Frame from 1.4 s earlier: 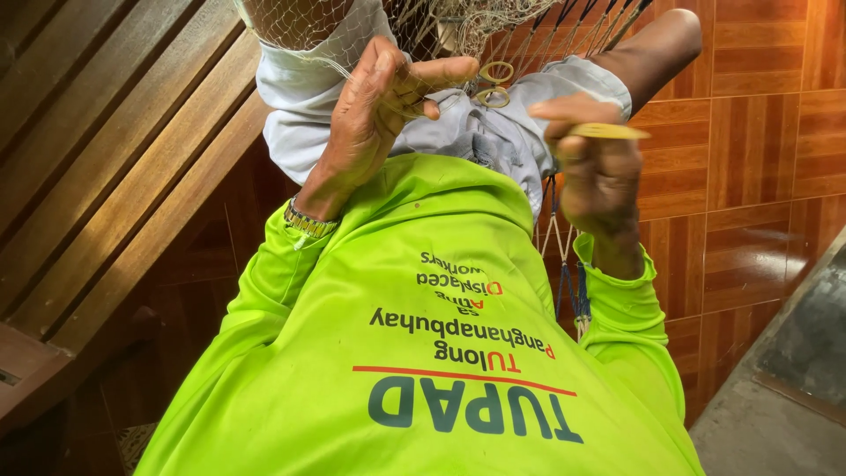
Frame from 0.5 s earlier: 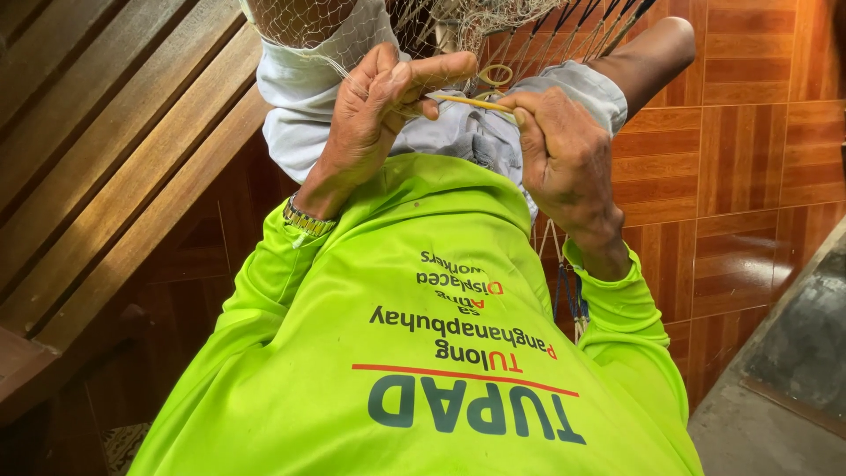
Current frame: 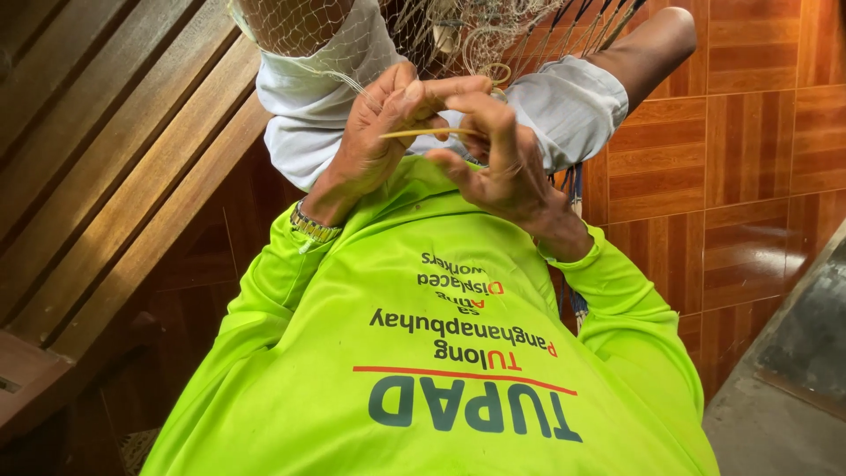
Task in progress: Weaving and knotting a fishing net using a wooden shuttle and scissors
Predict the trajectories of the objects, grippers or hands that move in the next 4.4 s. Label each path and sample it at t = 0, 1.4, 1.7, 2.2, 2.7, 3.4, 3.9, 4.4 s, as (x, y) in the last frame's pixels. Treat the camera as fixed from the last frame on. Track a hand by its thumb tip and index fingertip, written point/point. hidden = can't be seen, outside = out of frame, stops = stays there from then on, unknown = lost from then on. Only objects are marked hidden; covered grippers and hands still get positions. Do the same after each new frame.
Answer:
yellow wooden netting shuttle: (436, 132) (423, 151) (479, 121) (470, 97) (471, 97) (431, 114) (613, 88) (313, 230)
white mesh fishing net: (397, 33) (393, 13) (395, 23) (394, 28) (391, 29) (394, 32) (398, 34) (406, 11)
left hand: (412, 87)/(401, 108) (412, 82)/(383, 100) (418, 66)/(388, 93) (417, 65)/(384, 93) (419, 66)/(387, 93) (424, 73)/(393, 96) (424, 90)/(392, 91) (418, 70)/(388, 85)
right hand: (432, 152)/(457, 106) (420, 140)/(393, 121) (507, 84)/(481, 94) (499, 102)/(475, 88) (504, 109)/(479, 95) (432, 115)/(428, 101) (655, 72)/(645, 73) (442, 239)/(317, 223)

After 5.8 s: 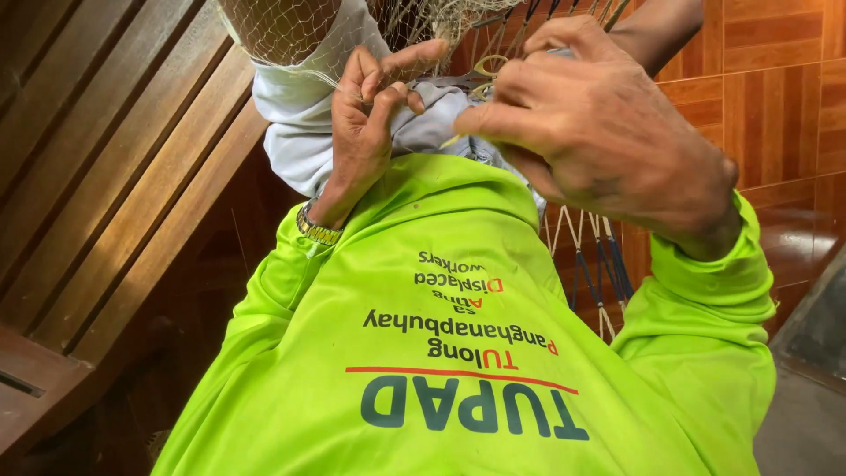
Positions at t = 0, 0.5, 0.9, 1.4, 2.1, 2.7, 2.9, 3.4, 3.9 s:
yellow wooden netting shuttle: (460, 136) (439, 116) (423, 101) (394, 129) (525, 239) (521, 146) (527, 149) (496, 164) hidden
left hand: (402, 86)/(368, 94) (407, 94)/(377, 103) (407, 90)/(376, 96) (414, 110)/(382, 106) (397, 103)/(377, 96) (396, 78)/(371, 95) (400, 75)/(373, 94) (390, 69)/(365, 89) (400, 77)/(337, 77)
right hand: (484, 131)/(458, 127) (442, 80)/(393, 70) (439, 89)/(434, 92) (408, 118)/(399, 115) (512, 222)/(513, 206) (473, 133)/(466, 125) (476, 131)/(467, 129) (454, 142)/(447, 140) (377, 202)/(372, 142)

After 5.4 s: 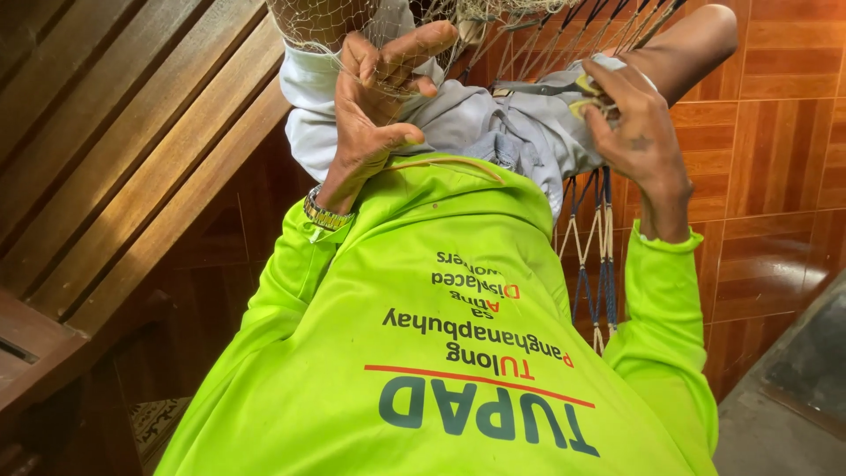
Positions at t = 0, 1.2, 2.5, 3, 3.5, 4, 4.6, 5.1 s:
yellow wooden netting shuttle: (447, 163) (447, 163) (447, 163) (404, 171) (544, 122) (532, 112) (568, 103) (587, 114)
yellow-handled scissors: (558, 90) (502, 100) (518, 99) (518, 99) (518, 99) hidden hidden hidden
white mesh fishing net: (397, 24) (414, 23) (411, 10) (408, 2) outside outside outside outside
left hand: (420, 132)/(371, 78) (433, 136)/(386, 73) (420, 63)/(386, 70) (375, 49)/(384, 64) (367, 46)/(378, 68) (397, 75)/(428, 97) (361, 48)/(394, 42) (307, 7)/outside
right hand: (585, 107)/(585, 60) (522, 120)/(546, 87) (464, 162)/(448, 131) (414, 193)/(404, 176) (525, 126)/(511, 98) (518, 61)/(470, 47) (515, 68)/(511, 81) (536, 75)/(532, 84)

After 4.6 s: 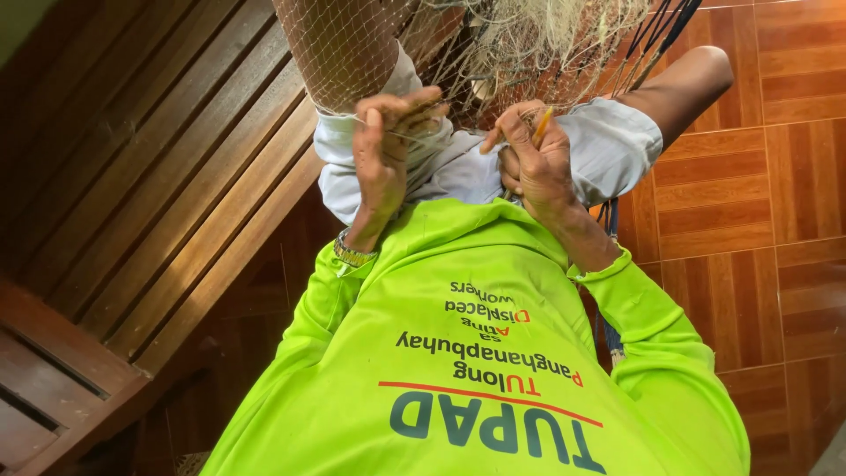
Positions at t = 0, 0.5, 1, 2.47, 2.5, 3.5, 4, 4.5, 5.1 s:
yellow wooden netting shuttle: (537, 138) (559, 146) (556, 150) (542, 141) (542, 141) hidden hidden hidden hidden
yellow-handled scissors: hidden hidden hidden hidden hidden (526, 150) (535, 149) (551, 143) (509, 108)
white mesh fishing net: (443, 56) (455, 55) (447, 57) (449, 54) (449, 55) (438, 67) (409, 67) stops
left hand: (374, 113)/(400, 106) (328, 88)/(371, 24) (301, 54)/(313, 56) (369, 74)/(373, 88) (369, 75)/(375, 91) (395, 104)/(435, 83) (395, 106)/(418, 89) (415, 101)/(386, 107) (414, 94)/(405, 86)
right hand: (505, 116)/(503, 127) (525, 120)/(524, 128) (534, 110)/(535, 122) (523, 110)/(523, 116) (524, 109)/(524, 116) (545, 143)/(531, 125) (558, 162)/(558, 144) (584, 180)/(577, 119) (539, 137)/(537, 97)

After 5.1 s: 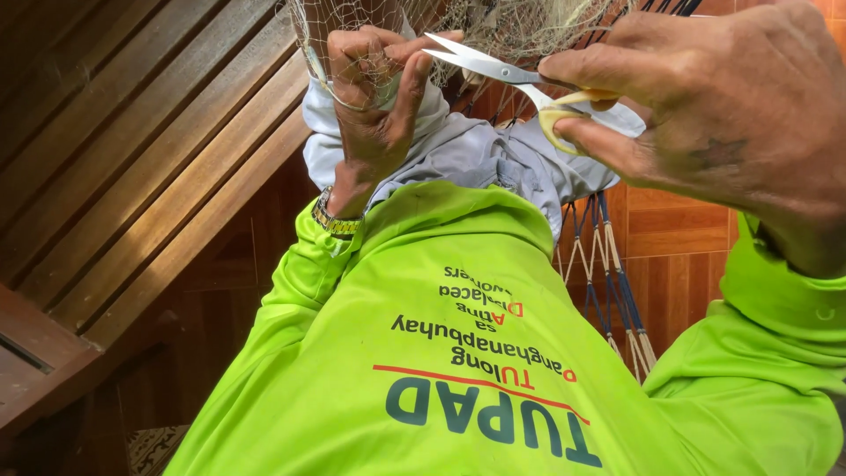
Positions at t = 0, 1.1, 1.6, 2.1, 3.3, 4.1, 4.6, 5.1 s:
yellow wooden netting shuttle: hidden hidden hidden hidden (481, 96) outside (432, 34) (436, 52)
yellow-handled scissors: (524, 79) (515, 70) (518, 69) hidden (446, 127) stops
white mesh fishing net: (423, 26) (415, 26) (412, 24) (429, 26) (423, 8) outside (408, 7) outside
left hand: (421, 56)/(412, 46) (417, 50)/(400, 55) (412, 51)/(387, 56) (340, 26)/(372, 30) (340, 24)/(353, 30) (343, 35)/(370, 35) (354, 27)/(388, 32) (299, 93)/(342, 85)
right hand: (548, 115)/(551, 72) (546, 107)/(543, 73) (549, 115)/(551, 78) (461, 168)/(445, 136) (492, 107)/(480, 95) outside (480, 11)/(471, 8) (482, 23)/(470, 33)

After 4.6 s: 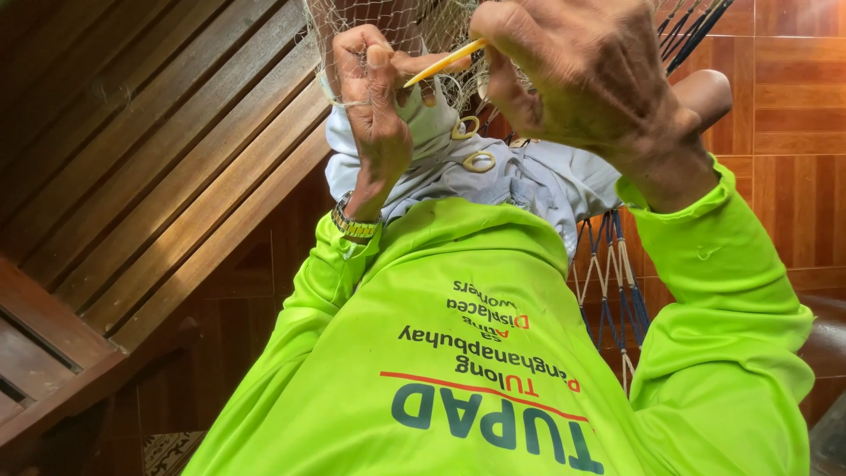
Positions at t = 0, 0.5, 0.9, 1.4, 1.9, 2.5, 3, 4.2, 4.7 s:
yellow wooden netting shuttle: (452, 58) (455, 74) (447, 61) (437, 45) (427, 27) (429, 26) (410, 35) (408, 39) (373, 62)
white mesh fishing net: (430, 33) (414, 6) stops
left hand: (380, 51)/(410, 55) (327, 112)/(365, 104) (447, 57)/(448, 64) (453, 49)/(465, 38) (420, 31)/(444, 20) (423, 30)/(446, 17) (421, 34)/(437, 12) (395, 43)/(414, 34) (390, 61)/(393, 39)
right hand: (498, 37)/(489, 34) (499, 47)/(488, 57) (466, 61)/(456, 50) (461, 47)/(477, 33) (525, 3)/(530, 43) (507, 18)/outside (459, 31)/(433, 7) (505, 5)/(499, 10) (498, 41)/(498, 42)

